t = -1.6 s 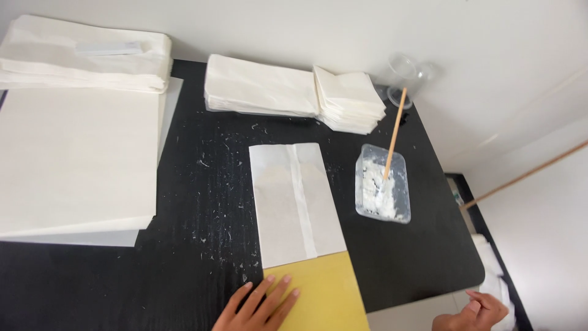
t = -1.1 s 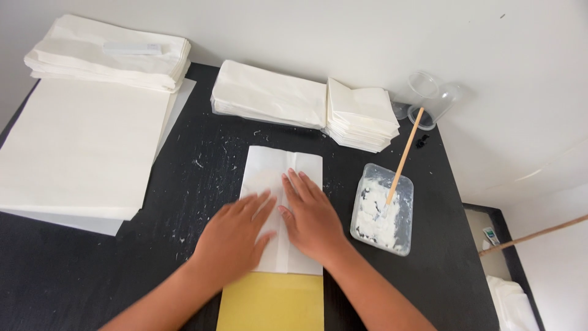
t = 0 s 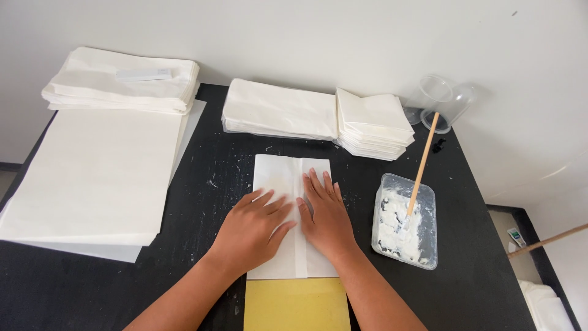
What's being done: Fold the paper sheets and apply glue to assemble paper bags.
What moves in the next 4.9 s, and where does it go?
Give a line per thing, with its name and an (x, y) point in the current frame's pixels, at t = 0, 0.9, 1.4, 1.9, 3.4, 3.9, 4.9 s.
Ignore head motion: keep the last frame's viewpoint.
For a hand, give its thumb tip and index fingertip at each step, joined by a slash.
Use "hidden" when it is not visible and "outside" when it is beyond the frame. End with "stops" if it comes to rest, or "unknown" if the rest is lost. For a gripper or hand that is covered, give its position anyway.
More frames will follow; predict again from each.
white paper bag: (291, 216) (289, 194) (289, 194) (289, 194) (285, 189) (284, 191) (278, 194)
left hand: (295, 224)/(297, 204) (293, 167)/(291, 140) unknown
right hand: (303, 200)/(304, 173) (286, 192)/(302, 160) (291, 180)/(308, 151) (290, 181)/(305, 153) (303, 168)/(314, 164) (301, 167)/(312, 163) (301, 171)/(307, 169)

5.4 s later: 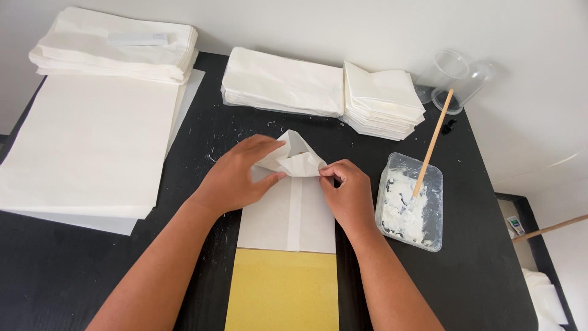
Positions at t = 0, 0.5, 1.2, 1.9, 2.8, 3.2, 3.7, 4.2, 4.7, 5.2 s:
left hand: (283, 177)/(288, 151) (289, 167)/(292, 156) (283, 135)/(274, 134) (327, 141)/(318, 136) (331, 154)/(319, 136) (326, 147)/(318, 131) (328, 149)/(326, 127) (302, 137)/(271, 143) (276, 164)/(267, 133) (279, 160)/(271, 140)
right hand: (323, 177)/(319, 175) (324, 170)/(325, 165) (320, 171)/(325, 162) (321, 170)/(333, 168) (322, 170)/(334, 167) (321, 170)/(337, 166) (321, 170)/(338, 165) (322, 172)/(338, 164) (323, 172)/(339, 165) (324, 173)/(328, 158)

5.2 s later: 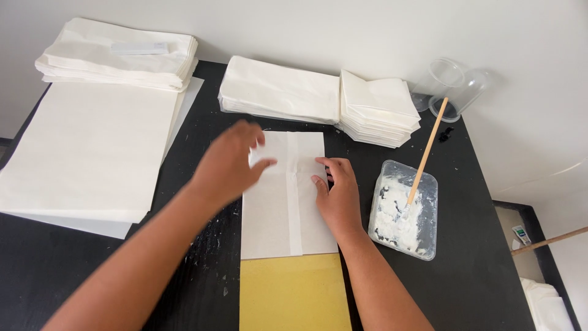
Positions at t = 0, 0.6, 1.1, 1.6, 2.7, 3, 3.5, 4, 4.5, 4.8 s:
white paper bag: (288, 194) (288, 199) (288, 201) (285, 203) stops
left hand: (268, 162)/(261, 143) (264, 173)/(258, 161) (265, 178)/(272, 170) (254, 177)/(282, 165) (304, 186)/(280, 180) (309, 176)/(290, 182) (303, 179)/(292, 179) (302, 186)/(298, 185) (274, 204)/(287, 183) (281, 193)/(288, 182)
right hand: (314, 176)/(319, 161) (305, 174)/(313, 163) (309, 178)/(306, 170) (308, 190)/(303, 172) (310, 188)/(306, 174) (314, 188)/(316, 171) (314, 186)/(319, 167) stops

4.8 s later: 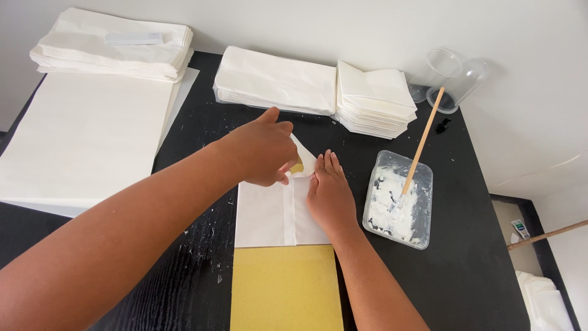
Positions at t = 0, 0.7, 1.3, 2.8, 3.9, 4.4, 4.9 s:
left hand: (280, 180)/(287, 170) (294, 219)/(294, 173) (287, 219)/(291, 193) (267, 197)/(278, 195) (301, 210)/(310, 145) (301, 213)/(311, 145) (287, 215)/(295, 177)
right hand: (314, 177)/(319, 157) (307, 168)/(308, 147) (295, 172)/(302, 150) (277, 203)/(305, 151) (317, 168)/(332, 146) (304, 174)/(321, 148) (288, 181)/(313, 152)

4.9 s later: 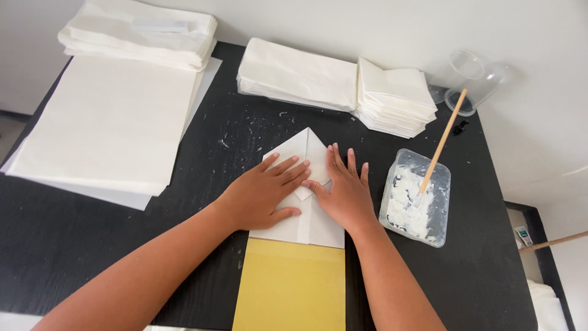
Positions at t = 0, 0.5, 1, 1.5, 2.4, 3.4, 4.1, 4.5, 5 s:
left hand: (303, 214)/(311, 175) (293, 226)/(296, 204) (323, 188)/(322, 140) (303, 226)/(309, 201) (283, 187)/(315, 166) (303, 186)/(316, 172) (310, 178)/(315, 172) (303, 176)/(309, 169) (301, 176)/(304, 166)
right hand: (304, 179)/(329, 151) (297, 194)/(328, 152) (317, 172)/(328, 151) (319, 176)/(333, 152) (312, 202)/(304, 186) (309, 182)/(303, 185) (314, 172)/(310, 172) (315, 163)/(312, 164) (310, 162)/(312, 162)

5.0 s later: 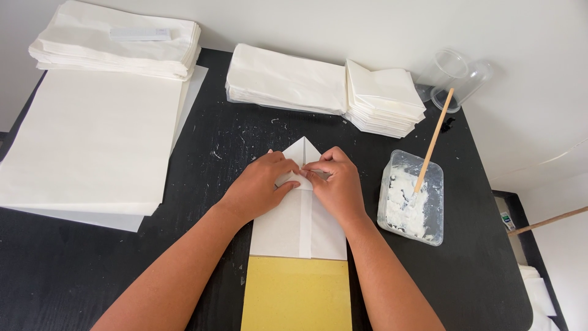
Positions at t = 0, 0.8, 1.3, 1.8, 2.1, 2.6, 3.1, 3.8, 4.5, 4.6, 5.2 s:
white paper bag: (300, 200) (300, 200) (298, 201) (296, 187) (297, 186) (302, 192) (304, 200) (304, 218) (294, 243) (291, 246) (297, 240)
yellow cardboard template: (297, 294) (297, 294) (286, 295) (291, 290) (292, 288) (299, 293) (302, 299) (323, 306) (341, 313) (342, 314) (334, 312)
left hand: (295, 185)/(297, 174) (292, 187)/(294, 172) (296, 188)/(288, 155) (293, 168)/(272, 133) (291, 168)/(277, 149) (294, 176)/(287, 157) (298, 188)/(291, 178) (295, 184)/(292, 179) (296, 186)/(293, 183) (297, 186)/(294, 183) (289, 184)/(289, 175)
right hand: (303, 170)/(305, 170) (309, 175)/(316, 174) (310, 172)/(331, 166) (304, 171)/(330, 143) (307, 167)/(327, 142) (303, 168)/(323, 158) (309, 169)/(329, 174) (302, 183)/(318, 182) (287, 208)/(300, 200) (284, 210)/(297, 201) (289, 201)/(302, 195)

